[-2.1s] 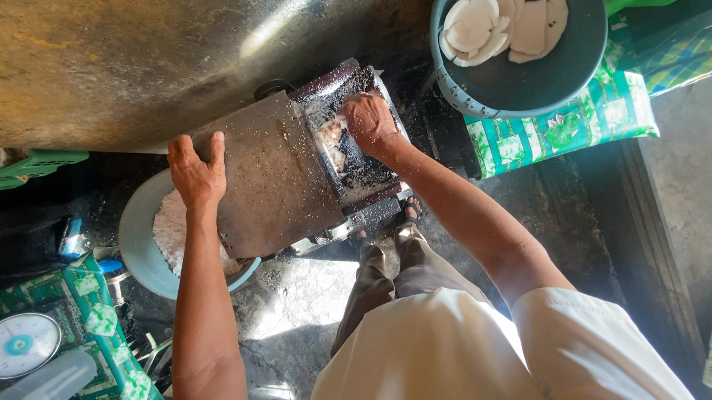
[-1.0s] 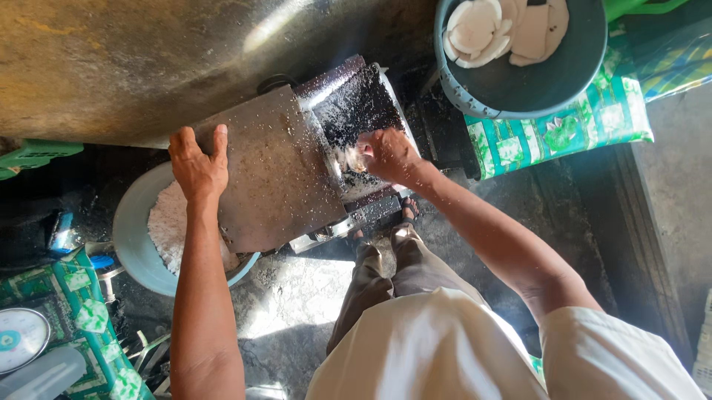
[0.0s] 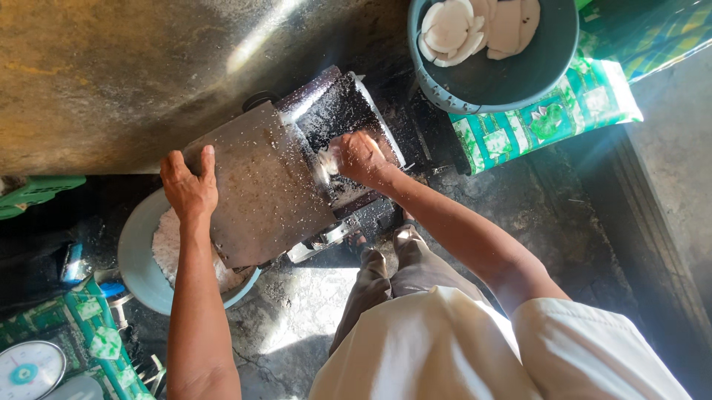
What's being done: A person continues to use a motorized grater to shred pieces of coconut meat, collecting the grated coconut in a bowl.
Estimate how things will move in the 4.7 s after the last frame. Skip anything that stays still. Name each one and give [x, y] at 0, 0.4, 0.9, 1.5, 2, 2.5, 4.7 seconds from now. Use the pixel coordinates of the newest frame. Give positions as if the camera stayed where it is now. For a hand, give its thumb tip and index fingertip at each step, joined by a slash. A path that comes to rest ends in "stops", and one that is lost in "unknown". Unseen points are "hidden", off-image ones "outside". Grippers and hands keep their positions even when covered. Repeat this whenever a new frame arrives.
small coconut meat chunk: [330, 160] [332, 164] [326, 166] [310, 135] [327, 159] [331, 156] [303, 175]
left hand: [213, 151]/[187, 160] [212, 151]/[187, 160] [212, 149]/[187, 159] [212, 150]/[186, 159] [212, 150]/[187, 158] [213, 149]/[187, 158] [192, 166]/[179, 175]
right hand: [339, 156]/[342, 151] [337, 157]/[336, 156] [338, 159]/[337, 159] [323, 131]/[323, 131] [334, 155]/[335, 148] [344, 157]/[338, 139] [489, 67]/[492, 47]

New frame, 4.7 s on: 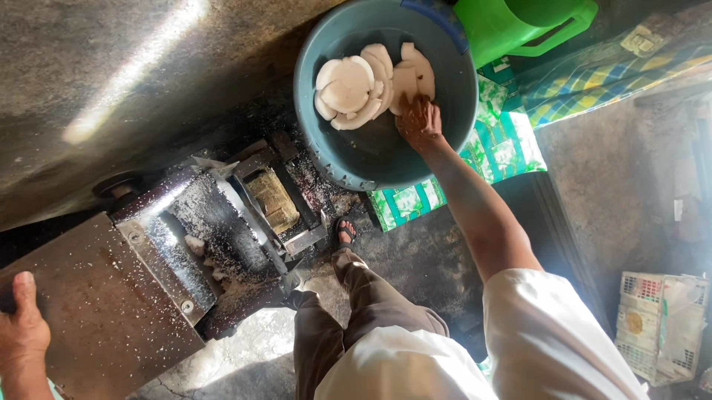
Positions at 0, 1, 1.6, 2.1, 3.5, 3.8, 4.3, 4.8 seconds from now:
flat coconut meat piece: [405, 89] [203, 241] [201, 224] [190, 219] [190, 224] [201, 231] [203, 241] [216, 254]
left hand: [22, 272]/[10, 279] [49, 277]/outside [49, 276]/outside stops
right hand: [400, 115]/[402, 92] [220, 250]/[197, 231] [219, 228]/[210, 213] [208, 224]/[199, 208] [189, 223]/[190, 217] [209, 234]/[201, 224] [205, 244]/[196, 231] [232, 256]/[228, 243]

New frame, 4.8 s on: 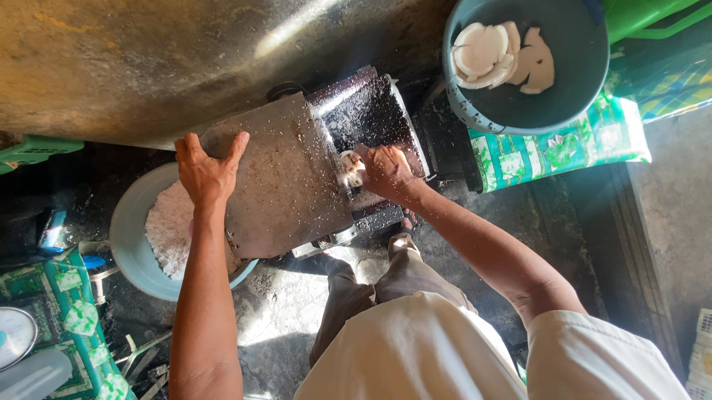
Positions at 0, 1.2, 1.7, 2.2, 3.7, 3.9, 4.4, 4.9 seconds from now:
flat coconut meat piece: [352, 168] [348, 142] [344, 146] [343, 144] [342, 137] [326, 145] [325, 163] [325, 163]
left hand: [248, 136]/[203, 143] [248, 137]/[203, 144] [249, 138]/[204, 144] [248, 138]/[204, 144] [257, 131]/[212, 127] [238, 138]/[199, 128] [219, 149]/[183, 155] [227, 152]/[196, 142]
right hand: [366, 171]/[364, 160] [360, 138]/[357, 136] [359, 140]/[356, 142] [350, 137]/[348, 141] [347, 124]/[352, 140] [339, 139]/[335, 124] [535, 74]/[527, 64] [503, 43]/[502, 35]

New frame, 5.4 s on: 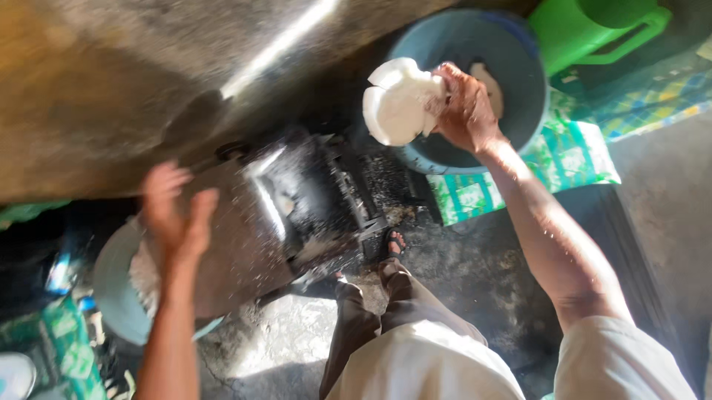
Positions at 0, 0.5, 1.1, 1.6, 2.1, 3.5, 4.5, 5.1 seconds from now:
curved coconut meat piece: [409, 91] [272, 215] [298, 192] [305, 204] [306, 176] [280, 184] [296, 198] [292, 199]
round coconut meat piece: [396, 111] [253, 213] [203, 207] [139, 233] [149, 234] [152, 226] stops
left hand: [209, 190]/[171, 163] [253, 213]/[251, 197] [198, 215]/[201, 214] [125, 224]/[134, 221] [128, 227]/[124, 222] [125, 221]/[137, 219] [127, 224]/[141, 221] [125, 223]/[135, 219]
right hand: [423, 90]/[431, 84] [253, 209]/[244, 186] [294, 187]/[295, 177] [308, 182]/[306, 189] [320, 176]/[293, 156] [288, 180]/[275, 173] [306, 197]/[298, 188] [315, 196]/[318, 188]

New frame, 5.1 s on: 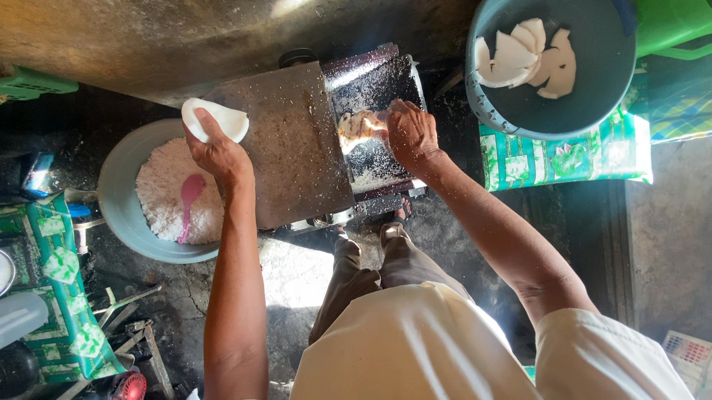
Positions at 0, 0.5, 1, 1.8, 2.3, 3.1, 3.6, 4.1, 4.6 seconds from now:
round coconut meat piece: [215, 120] [216, 118] [216, 117] [217, 117] [216, 116] [215, 118] [235, 120] [371, 107] [365, 128]
left hand: [195, 107]/[199, 108] [198, 106]/[198, 106] [198, 104]/[201, 108] [198, 105]/[206, 107] [197, 105]/[206, 108] [197, 103]/[205, 107] [214, 110]/[186, 95] [292, 90]/[268, 75] [272, 123]/[193, 87]
right hand: [383, 130]/[389, 122] [377, 128]/[382, 118] [374, 131]/[380, 120] [366, 132]/[366, 126] [374, 135]/[370, 138] [364, 126]/[360, 135] [358, 114]/[353, 99] [382, 114]/[379, 104] [379, 120]/[378, 124]

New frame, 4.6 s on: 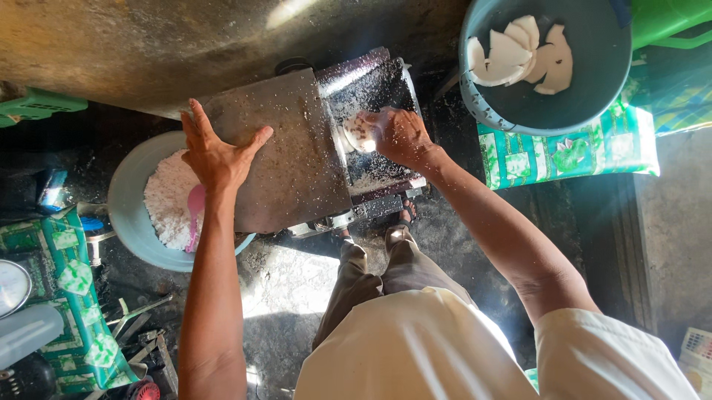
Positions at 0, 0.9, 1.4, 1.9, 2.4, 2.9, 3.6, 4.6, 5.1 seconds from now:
round coconut meat piece: [360, 132] [350, 126] [360, 118] [353, 139] [352, 116] [349, 132] [348, 136] [346, 139] [349, 128]
right hand: [374, 124]/[373, 128] [367, 120]/[370, 127] [374, 105]/[366, 99] [365, 132]/[355, 130] [368, 105]/[361, 104] [356, 119]/[347, 110] [363, 134]/[365, 132] [354, 139]/[357, 142] [359, 119]/[342, 109]

